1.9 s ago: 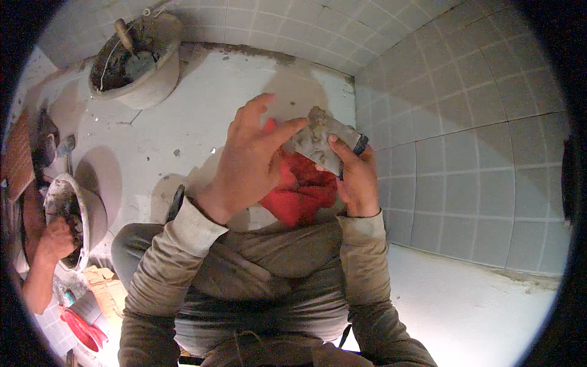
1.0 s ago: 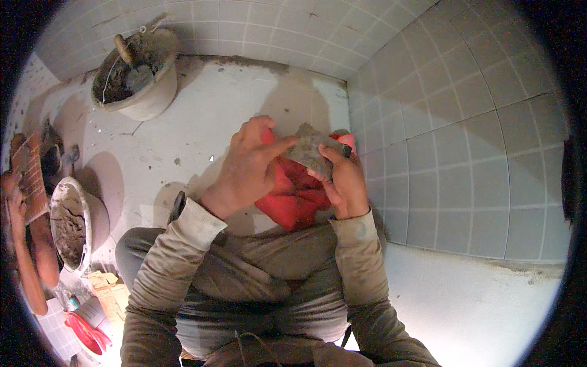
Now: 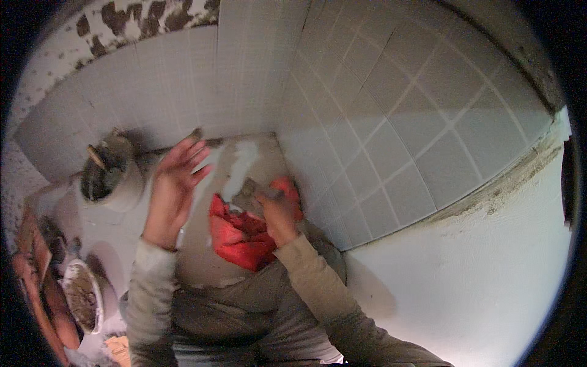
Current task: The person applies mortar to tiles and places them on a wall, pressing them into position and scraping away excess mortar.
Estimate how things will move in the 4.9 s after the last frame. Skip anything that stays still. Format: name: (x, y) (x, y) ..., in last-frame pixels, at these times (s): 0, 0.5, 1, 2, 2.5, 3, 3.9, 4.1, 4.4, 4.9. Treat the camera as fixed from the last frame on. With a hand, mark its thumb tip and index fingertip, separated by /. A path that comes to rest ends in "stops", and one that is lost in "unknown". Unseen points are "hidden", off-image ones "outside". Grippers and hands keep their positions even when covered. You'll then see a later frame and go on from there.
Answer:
metal putty scraper with dark grip: (252, 197) (246, 207) (241, 207) (236, 207) (246, 205) (236, 205) (238, 206) (242, 217) (243, 204) (241, 236)
left hand: (190, 169)/(191, 137) (350, 12)/(347, 4) (328, 10)/(330, 2) (317, 7)/outside (358, 2)/outside (368, 4)/outside (351, 5)/outside (364, 20)/(369, 3) (290, 43)/(301, 40) (192, 268)/(193, 239)
right hand: (257, 193)/(258, 185) (248, 203)/(244, 200) (245, 200)/(242, 200) (237, 202)/(238, 204) (248, 202)/(246, 203) (236, 202)/(237, 204) (243, 201)/(241, 202) (245, 216)/(245, 216) (244, 201)/(241, 195) (238, 235)/(235, 228)

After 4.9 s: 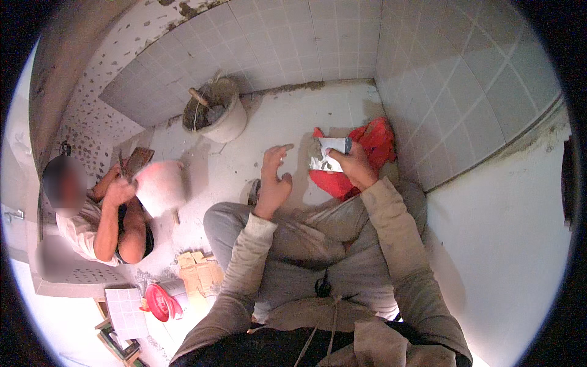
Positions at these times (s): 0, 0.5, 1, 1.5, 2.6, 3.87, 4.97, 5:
metal putty scraper with dark grip: (329, 153) (323, 164) (326, 162) (335, 156) (318, 164) (322, 167) (316, 169) (315, 169)
left hand: (282, 175)/(289, 148) (291, 189)/(305, 163) (298, 191)/(313, 165) (295, 184)/(300, 158) outside outside outside outside
right hand: (327, 151)/(325, 147) (323, 162)/(320, 157) (327, 161)/(326, 158) (339, 150)/(336, 146) (321, 164)/(320, 161) stops

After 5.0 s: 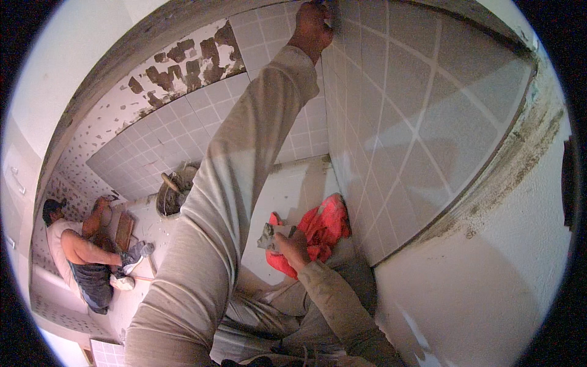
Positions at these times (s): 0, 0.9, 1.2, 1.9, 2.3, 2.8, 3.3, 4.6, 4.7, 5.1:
metal putty scraper with dark grip: (274, 238) (278, 237) (277, 233) (278, 239) (279, 247) (280, 244) (277, 244) (281, 241) (289, 236) (293, 233)
left hand: outside (330, 33)/(329, 26) (281, 138)/(280, 108) (241, 259)/(247, 239) (245, 261)/(255, 238) (247, 264)/(261, 245) (251, 262)/(263, 245) (231, 257)/(237, 235) (228, 245)/(234, 222) (297, 34)/(297, 22)
right hand: (277, 234)/(277, 232) (280, 234)/(281, 230) (279, 230)/(281, 223) (281, 235)/(282, 229) (280, 242)/(279, 238) (279, 242)/(279, 238) (279, 241)/(278, 239) (288, 234)/(287, 230) (293, 233)/(292, 229) (295, 229)/(295, 226)

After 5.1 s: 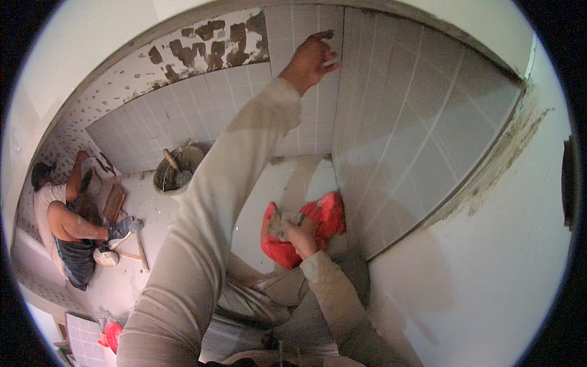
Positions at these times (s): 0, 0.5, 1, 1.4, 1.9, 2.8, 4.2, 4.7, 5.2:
metal putty scraper with dark grip: (285, 225) (275, 225) (270, 225) (264, 226) (270, 227) (270, 228) (271, 226) (275, 228) (265, 246)
left hand: (330, 45)/(330, 34) (350, 37)/(349, 29) (351, 32)/(358, 23) (351, 28)/(354, 11) (343, 34)/(348, 22) (363, 28)/(363, 14) (321, 46)/(327, 34) (227, 250)/(232, 228) (219, 250)/(232, 233)
right hand: (288, 221)/(288, 218) (276, 223)/(277, 224) (272, 222)/(271, 226) (265, 223)/(264, 225) (271, 224)/(272, 226) (272, 224)/(274, 224) (272, 223)/(271, 222) (279, 224)/(281, 216) (266, 239)/(271, 233)

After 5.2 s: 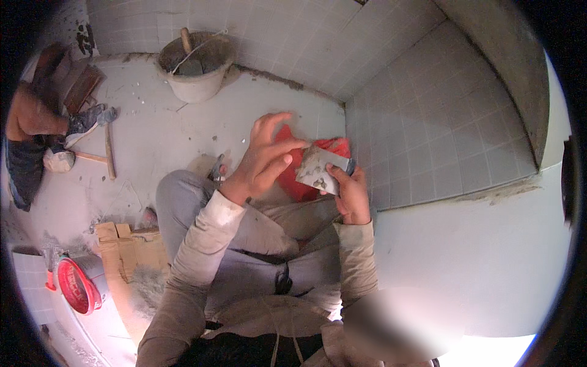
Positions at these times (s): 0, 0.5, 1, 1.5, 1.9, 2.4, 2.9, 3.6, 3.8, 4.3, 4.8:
metal putty scraper with dark grip: (323, 169) (323, 166) (323, 166) (327, 164) (317, 165) (307, 158) (296, 158) stops
left hand: (290, 160)/(304, 144) (294, 158)/(306, 149) (300, 160)/(305, 155) (245, 130)/(275, 130) (347, 72)/(361, 72) (442, 25)/(442, 25) (452, 26)/(452, 22) (455, 30)/(457, 24) (453, 30)/(456, 24) (457, 34)/(460, 29) (460, 39)/(464, 36)
right hand: (331, 162)/(331, 158) (334, 163)/(333, 157) (333, 161)/(332, 158) (336, 161)/(337, 156) (320, 163)/(322, 162) (306, 155)/(308, 159) (296, 157)/(300, 157) (297, 156)/(303, 151) (296, 158)/(301, 155) (295, 161)/(299, 158) (295, 154)/(300, 154)

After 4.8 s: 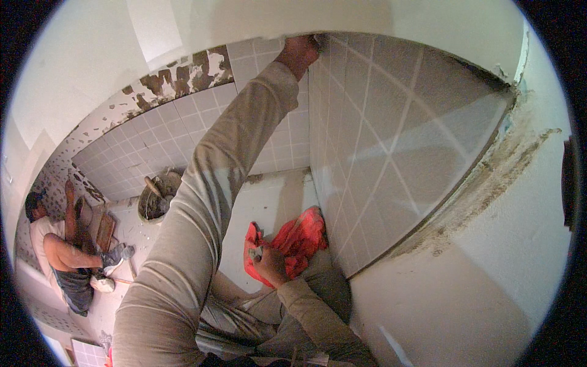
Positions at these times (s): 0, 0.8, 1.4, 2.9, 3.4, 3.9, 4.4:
metal putty scraper with dark grip: (256, 253) (258, 254) (257, 253) (256, 253) (273, 258) (275, 245) (252, 252)
left hand: (319, 24)/(324, 15) (309, 32)/(306, 25) (324, 29)/(326, 19) (333, 38)/(334, 37) (250, 245)/(254, 222) (211, 254)/(207, 236) (235, 265)/(242, 249)
right hand: (250, 250)/(259, 247) (251, 251)/(259, 248) (252, 251)/(258, 244) (249, 251)/(257, 244) (270, 257)/(278, 251) (277, 238)/(279, 236) (253, 254)/(255, 246)

